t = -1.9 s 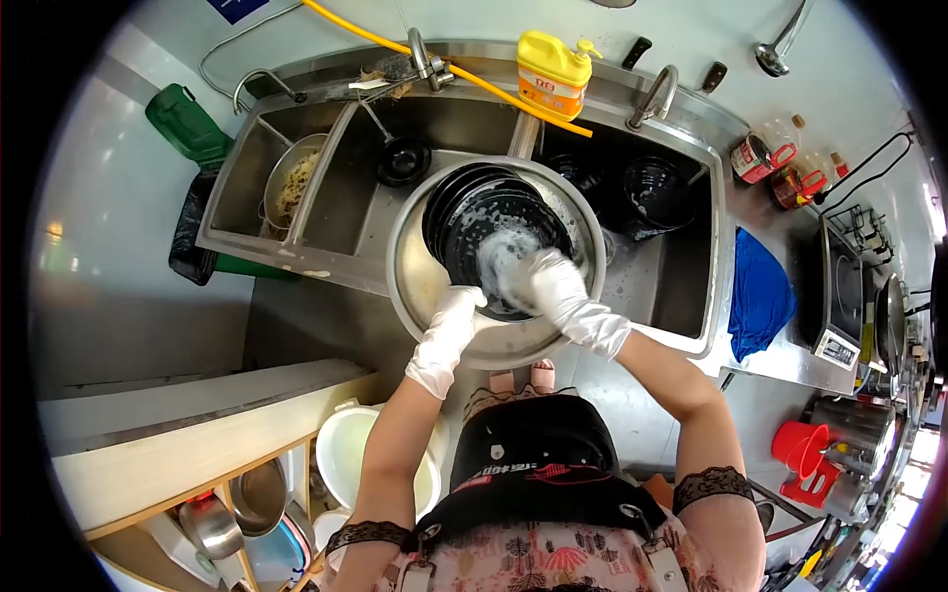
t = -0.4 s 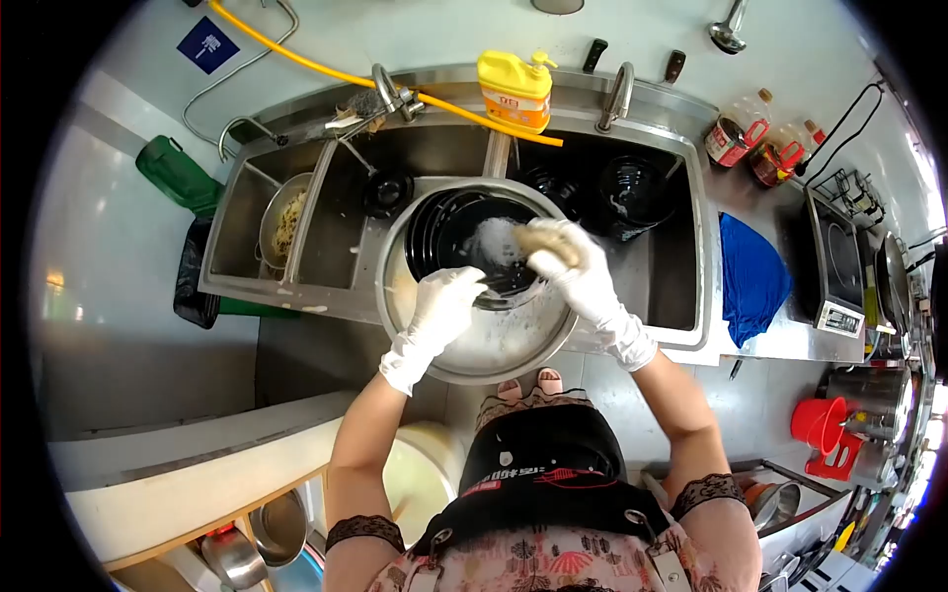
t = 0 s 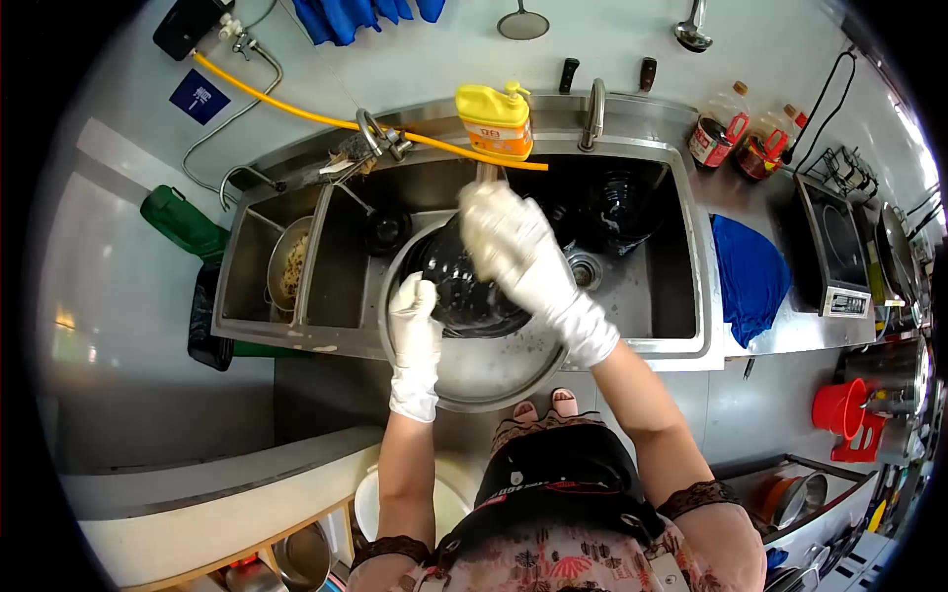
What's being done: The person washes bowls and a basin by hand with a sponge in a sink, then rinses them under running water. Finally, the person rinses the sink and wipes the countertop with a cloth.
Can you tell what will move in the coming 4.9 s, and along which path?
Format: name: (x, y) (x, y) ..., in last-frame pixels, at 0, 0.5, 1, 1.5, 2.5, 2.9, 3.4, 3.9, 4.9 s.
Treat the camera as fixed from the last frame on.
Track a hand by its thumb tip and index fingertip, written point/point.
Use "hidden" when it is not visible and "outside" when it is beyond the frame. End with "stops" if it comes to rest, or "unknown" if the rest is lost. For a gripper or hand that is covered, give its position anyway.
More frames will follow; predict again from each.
yellowish sponge: (480, 204) (463, 210) (551, 218) (532, 245) (510, 277) (467, 276) (460, 288) (477, 330) (466, 229)
black ribbed bowl: (474, 281) (466, 232) (503, 232) (611, 202) (623, 205) stops
black ribbed bowl: hidden hidden (504, 286) (504, 286) (489, 296) (485, 306) (495, 313) (500, 306) (484, 291)
left hand: (424, 282)/(430, 271) (433, 265)/(444, 241) (466, 259)/(473, 248) (610, 275)/(614, 260) (478, 327)/(472, 323) (482, 349)/(489, 341) (472, 359)/(469, 343) (472, 365)/(474, 343) (431, 294)/(440, 289)
right hand: (489, 260)/(472, 219) (480, 274)/(455, 237) (568, 232)/(554, 213) (649, 230)/(644, 233) (517, 300)/(509, 288) (483, 288)/(472, 278) (472, 300)/(465, 291) (487, 364)/(475, 337) (476, 258)/(458, 227)

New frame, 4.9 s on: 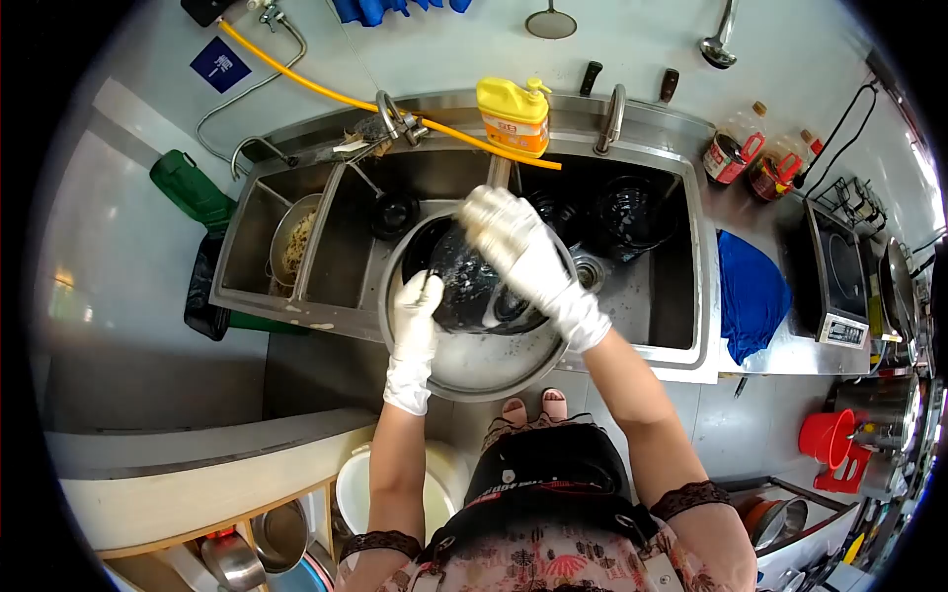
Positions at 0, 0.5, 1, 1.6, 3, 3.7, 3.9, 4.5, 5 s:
yellowish sponge: (477, 218) (440, 242) (497, 233) (657, 315) (520, 285) (516, 320) (461, 296) (501, 337) (463, 255)
black ribbed bowl: (489, 281) (465, 237) (465, 233) (619, 263) (609, 305) stops
black ribbed bowl: hidden hidden (508, 301) (508, 301) (504, 294) (504, 289) (507, 298) (502, 290) (510, 268)
left hand: (436, 279)/(445, 275) (422, 250)/(440, 233) (421, 248)/(433, 236) (623, 315)/(631, 292) (471, 321)/(462, 314) (467, 327)/(462, 309) (470, 335)/(464, 313) (478, 334)/(467, 303) (464, 289)/(470, 282)
right hand: (484, 247)/(469, 215) (459, 280)/(448, 238) (505, 256)/(501, 238) (646, 289)/(644, 292) (525, 317)/(525, 303) (511, 327)/(508, 316) (471, 303)/(460, 290) (512, 344)/(501, 335) (476, 307)/(461, 275)

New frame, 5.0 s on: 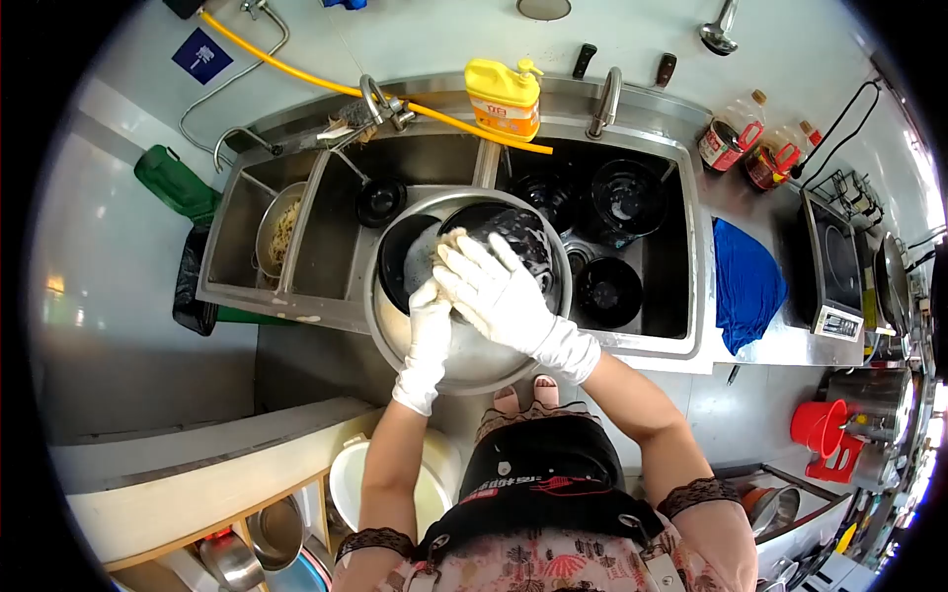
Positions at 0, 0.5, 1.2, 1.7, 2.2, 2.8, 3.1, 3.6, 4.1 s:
yellowish sponge: (450, 246) (501, 238) (493, 252) (625, 265) (645, 316) (525, 247) (503, 282) (519, 248) (490, 234)
black ribbed bowl: (501, 258) (457, 250) (466, 246) (574, 204) (610, 291) (595, 284) stops
black ribbed bowl: hidden hidden hidden (491, 253) (491, 253) (486, 272) (481, 280) (473, 284) (473, 287)
left hand: (452, 280)/(459, 273) (401, 261)/(426, 243) (411, 260)/(416, 257) (578, 273)/(578, 260) (496, 309)/(500, 336) (472, 316)/(468, 319) (451, 297)/(457, 294) (443, 296)/(449, 291) (431, 294)/(447, 296)
right hand: (465, 301)/(449, 267) (497, 285)/(493, 243) (501, 263)/(491, 248) (641, 216)/(612, 238) (637, 307)/(635, 303) (537, 259)/(526, 239) (505, 307)/(501, 299) (508, 270)/(506, 258) (493, 265)/(485, 249)

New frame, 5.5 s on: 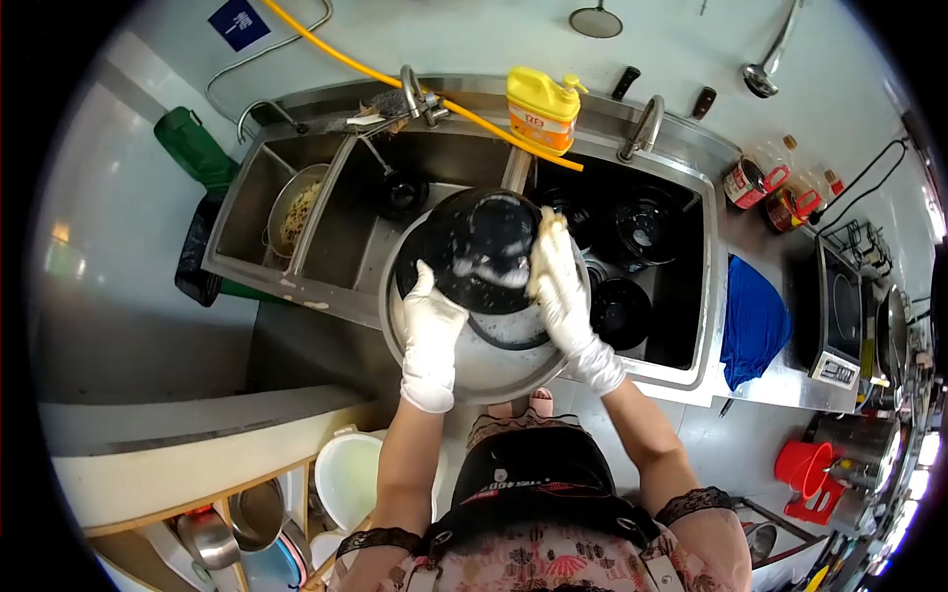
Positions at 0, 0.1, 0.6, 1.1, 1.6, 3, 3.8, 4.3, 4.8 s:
yellowish sponge: (542, 246) (521, 245) (533, 239) (617, 266) (666, 339) (481, 244) (506, 319) (528, 242) (457, 297)
black ribbed bowl: (486, 249) (482, 251) (467, 246) (597, 237) (641, 304) (610, 312) stops
black ribbed bowl: (511, 326) (511, 326) (511, 326) (511, 326) (511, 326) (500, 300) (489, 293) (504, 294) (507, 245)
left hand: (420, 260)/(445, 246) (432, 255)/(450, 241) (419, 253)/(431, 244) (530, 277)/(531, 272) (500, 324)/(495, 341) (457, 295)/(470, 294) (429, 285)/(461, 288) (461, 294)/(464, 291) (440, 270)/(455, 264)
right hand: (539, 277)/(538, 236) (511, 299)/(506, 259) (541, 270)/(527, 244) (634, 248)/(605, 250) (660, 324)/(658, 325) (492, 266)/(479, 250) (514, 348)/(504, 317) (520, 273)/(511, 249) (465, 287)/(455, 266)

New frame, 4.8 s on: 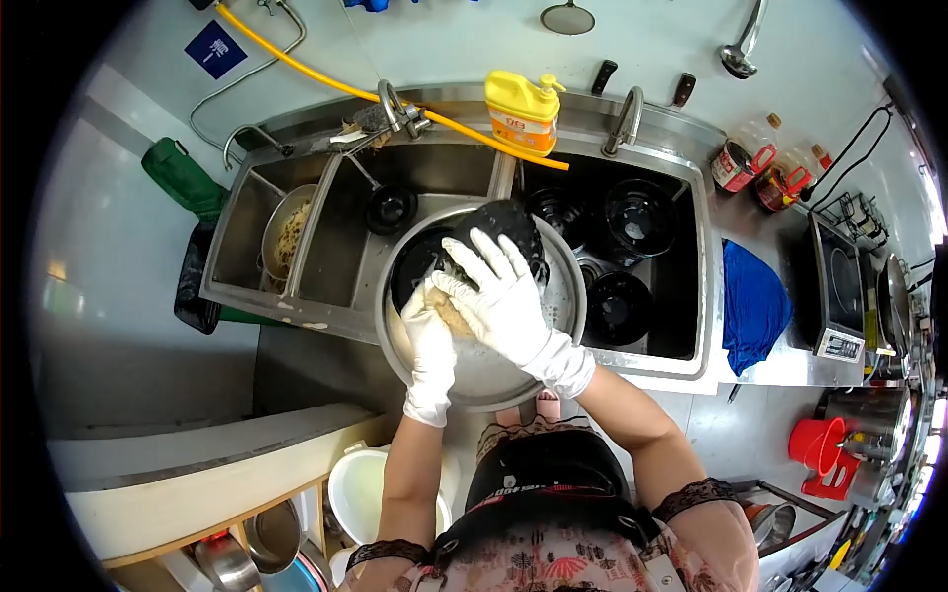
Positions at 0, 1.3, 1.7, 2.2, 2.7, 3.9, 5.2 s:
yellowish sponge: (449, 308) (481, 227) (500, 224) (657, 313) (651, 337) (496, 247) (498, 275)
black ribbed bowl: (496, 252) (433, 287) (451, 276) (618, 255) (619, 306) (599, 308) (599, 308)
black ribbed bowl: (419, 266) (419, 266) (419, 266) (419, 266) (459, 285) (483, 297) (490, 309)
left hand: (431, 283)/(446, 275) (400, 285)/(411, 275) (419, 285)/(430, 277) (609, 318)/(619, 295) (464, 318)/(488, 329) (448, 307)/(462, 306) (460, 316)/(461, 303)
right hand: (456, 298)/(444, 278) (493, 251)/(491, 231) (501, 240)/(504, 224) (650, 283)/(648, 284) (641, 319)/(643, 322) (504, 263)/(496, 249) (507, 300)/(495, 268)

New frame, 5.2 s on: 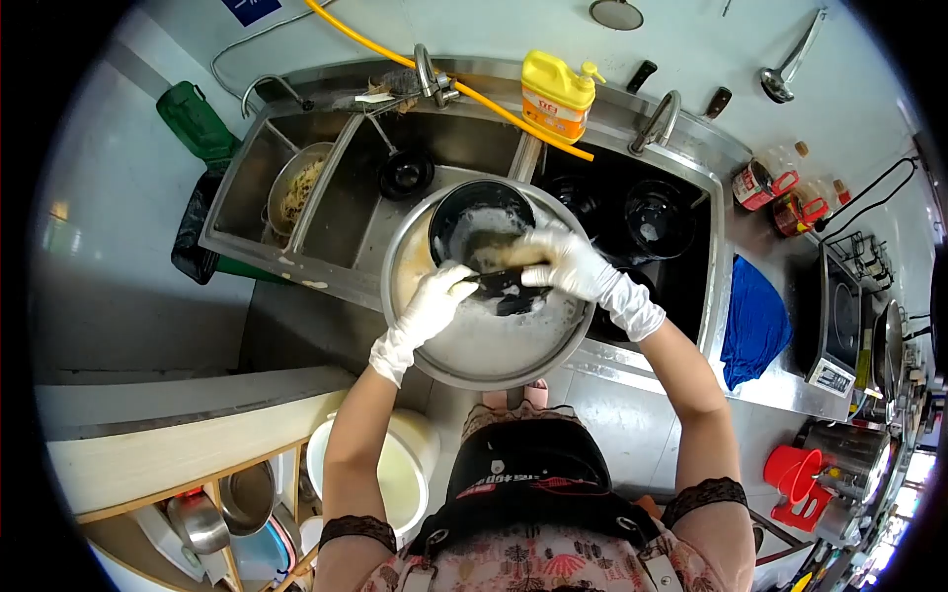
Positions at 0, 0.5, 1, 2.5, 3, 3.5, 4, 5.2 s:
yellowish sponge: (518, 253) (530, 184) (478, 203) (656, 341) (643, 242) (506, 272) (506, 245) (533, 213)
black ribbed bowl: (504, 287) (501, 258) (484, 220) (640, 297) (601, 292) stops
black ribbed bowl: (480, 225) (480, 225) (480, 225) (480, 225) (477, 258) (468, 267) (475, 274) (492, 268)
left hand: (471, 290)/(474, 277) (426, 252)/(448, 239) (445, 242)/(462, 226) (487, 305)/(500, 327) (470, 295)/(467, 290) (435, 268)/(442, 271) (435, 277)/(446, 276) (438, 263)/(443, 261)
right hand: (525, 280)/(516, 246) (539, 218)/(527, 184) (482, 268)/(467, 227) (652, 334)/(652, 325) (641, 258)/(641, 243) (513, 298)/(498, 284) (513, 266)/(508, 245) (527, 234)/(523, 209)

